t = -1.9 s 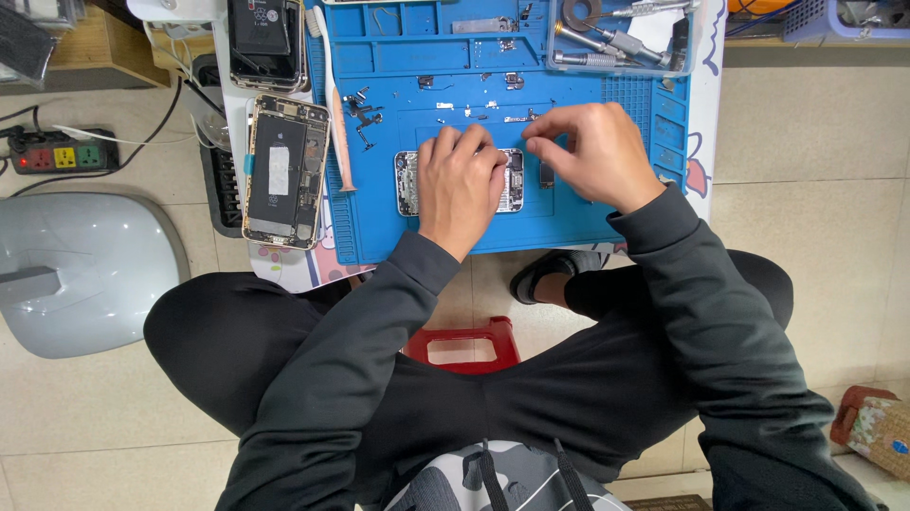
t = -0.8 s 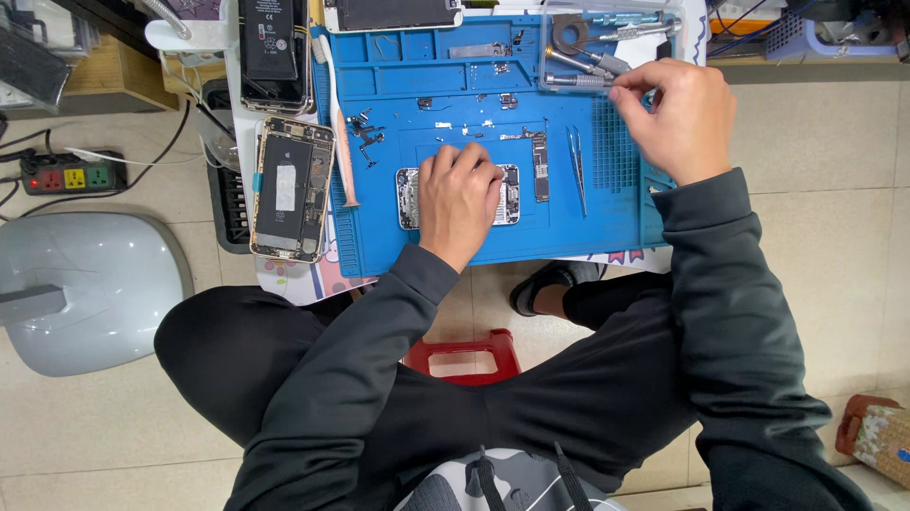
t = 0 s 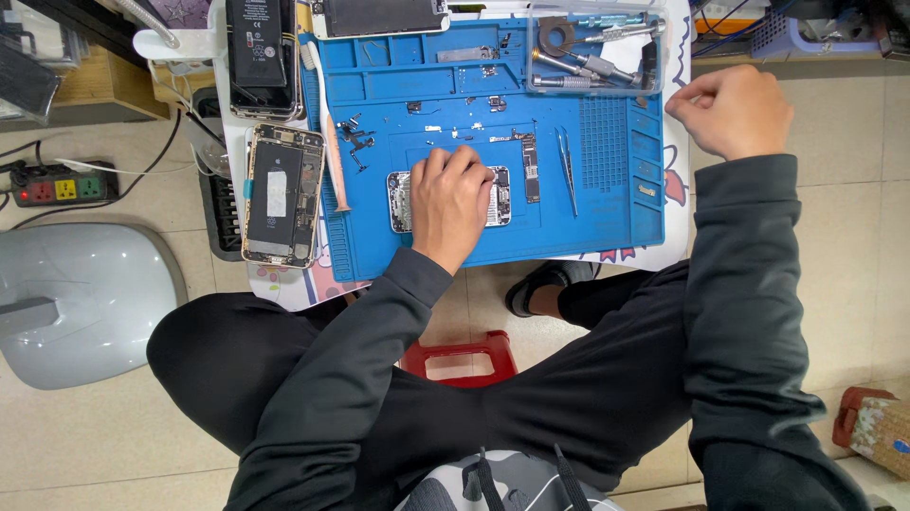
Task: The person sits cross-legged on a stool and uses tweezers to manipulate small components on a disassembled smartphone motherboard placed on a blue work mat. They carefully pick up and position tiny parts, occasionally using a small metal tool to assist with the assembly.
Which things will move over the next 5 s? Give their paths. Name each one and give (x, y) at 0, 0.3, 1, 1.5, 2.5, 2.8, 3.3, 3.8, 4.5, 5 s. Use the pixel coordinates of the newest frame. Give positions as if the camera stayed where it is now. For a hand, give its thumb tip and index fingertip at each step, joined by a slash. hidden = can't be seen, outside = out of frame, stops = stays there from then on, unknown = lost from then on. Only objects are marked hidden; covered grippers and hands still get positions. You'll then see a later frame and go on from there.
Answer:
tiny phone component: hidden hidden hidden hidden hidden hidden (645, 111) (650, 103) (572, 122) (524, 166)
left hand: (488, 179)/(486, 179) (488, 180)/(486, 180) (487, 179)/(487, 180) (487, 179)/(487, 180) (486, 178)/(488, 178) (486, 179)/(488, 179) (487, 180)/(488, 179) (489, 179)/(488, 178) (487, 184)/(486, 184) (514, 178)/(520, 162)
right hand: (672, 100)/(678, 101) (649, 102)/(659, 102) (642, 99)/(661, 103) (646, 97)/(668, 103) (647, 110)/(641, 100) (651, 103)/(640, 106) (652, 105)/(648, 113) (660, 109)/(654, 116) (575, 121)/(575, 109) (523, 168)/(527, 162)

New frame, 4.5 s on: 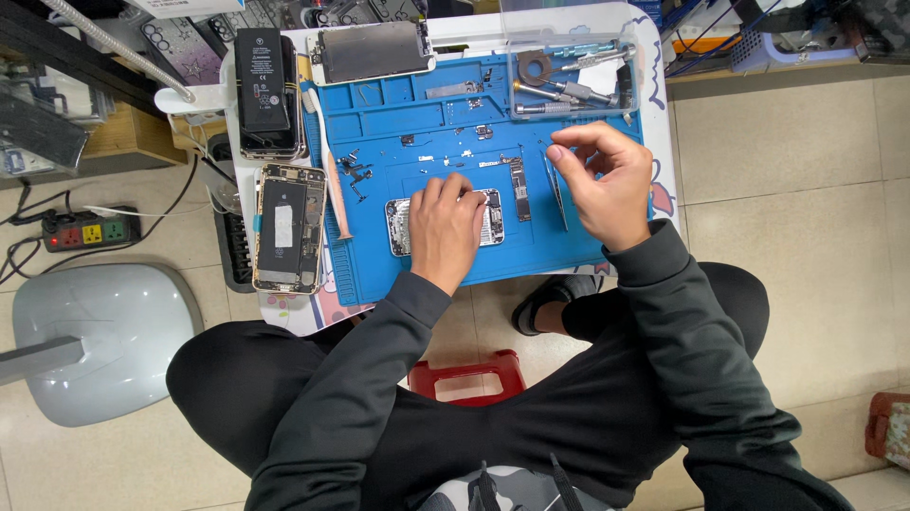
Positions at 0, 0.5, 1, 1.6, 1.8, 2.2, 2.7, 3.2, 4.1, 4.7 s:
tiny phone component: (550, 143) (508, 186) (501, 192) (497, 190) (496, 194) (489, 205) (478, 207) (478, 205) hidden hidden
left hand: (480, 206)/(479, 205) (499, 198)/(503, 183) (498, 198)/(500, 183) (493, 196)/(493, 185) (490, 196)/(494, 187) (460, 215)/(465, 200) (464, 208)/(468, 202) (466, 207)/(468, 204) (467, 205)/(468, 210) (460, 208)/(464, 210)
right hand: (552, 143)/(552, 132) (508, 188)/(511, 182) (504, 193)/(503, 186) (505, 189)/(500, 187) (501, 193)/(496, 193) (496, 204)/(497, 207) (485, 209)/(489, 213) stops

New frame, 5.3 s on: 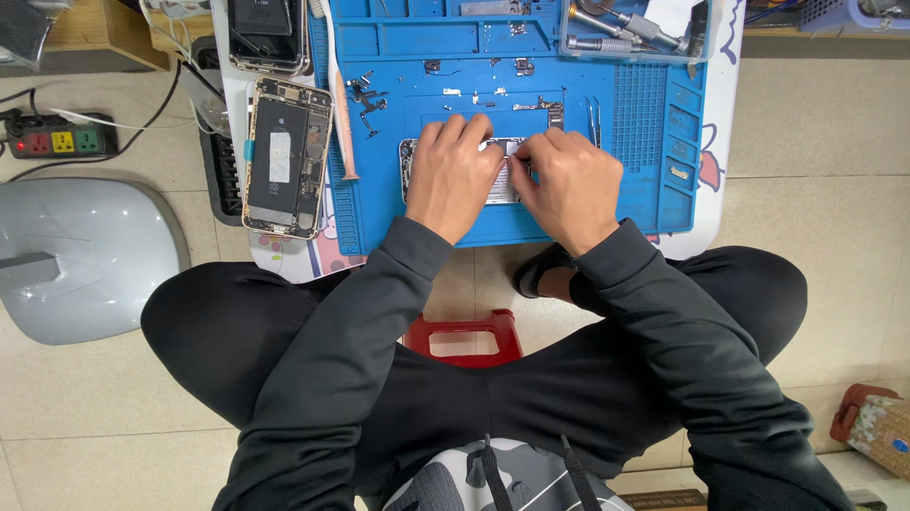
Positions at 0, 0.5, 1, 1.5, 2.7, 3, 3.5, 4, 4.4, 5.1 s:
curved metal tweezers: (596, 131) (596, 131) (596, 131) (596, 131) (596, 131) (596, 131) (596, 131) (596, 131) (596, 131) (613, 147)
left hand: (498, 159)/(490, 159) (501, 158)/(494, 159) (502, 160)/(505, 143) stops
right hand: (525, 155)/(527, 159) (522, 155)/(527, 143) (532, 155)/(527, 138) (528, 156)/(529, 137) (525, 155)/(529, 139) (523, 154)/(530, 137) (521, 153)/(528, 139) (521, 153)/(528, 139) (528, 158)/(527, 138) (603, 143)/(595, 135)

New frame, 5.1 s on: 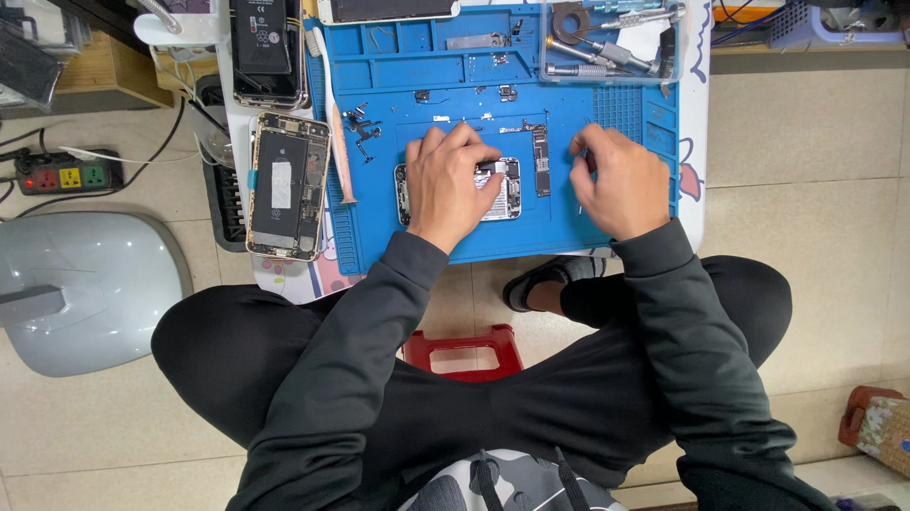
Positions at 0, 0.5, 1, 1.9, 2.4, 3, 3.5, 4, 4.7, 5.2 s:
curved metal tweezers: (587, 165) (572, 179) (544, 187) (534, 183) (541, 184) (606, 166) (638, 132) (611, 135) (601, 136) (598, 138)
right hand: (585, 160)/(577, 153) (571, 180)/(569, 154) (537, 187)/(534, 184) (543, 181)/(539, 189) (541, 184)/(536, 186) (609, 149)/(586, 144) (610, 120)/(600, 122) (592, 122)/(581, 129) (582, 125)/(573, 129) (578, 128)/(572, 129)

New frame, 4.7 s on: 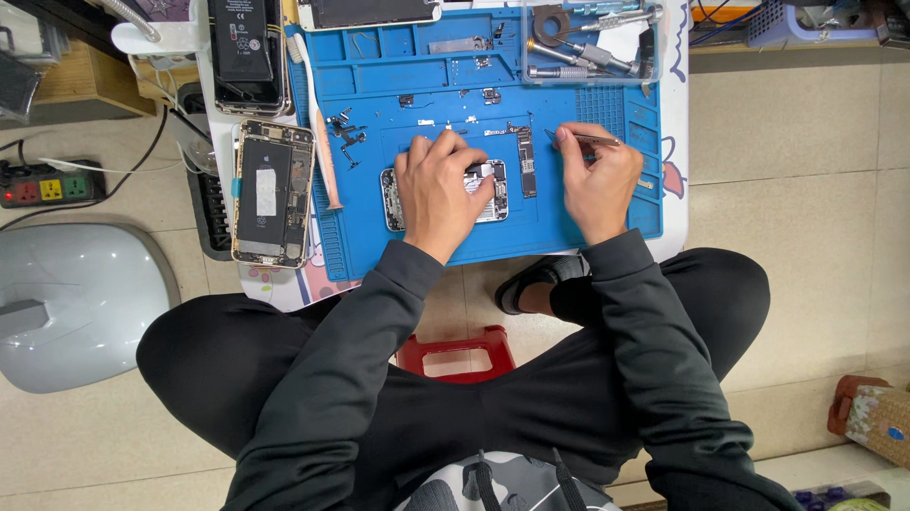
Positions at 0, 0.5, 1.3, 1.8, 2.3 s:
curved metal tweezers: (584, 138) (582, 140) (543, 162) (542, 160) (533, 184)
right hand: (565, 127)/(557, 131) (562, 130)/(556, 131) (516, 160)/(507, 171) (516, 158)/(508, 168) (515, 174)/(509, 180)

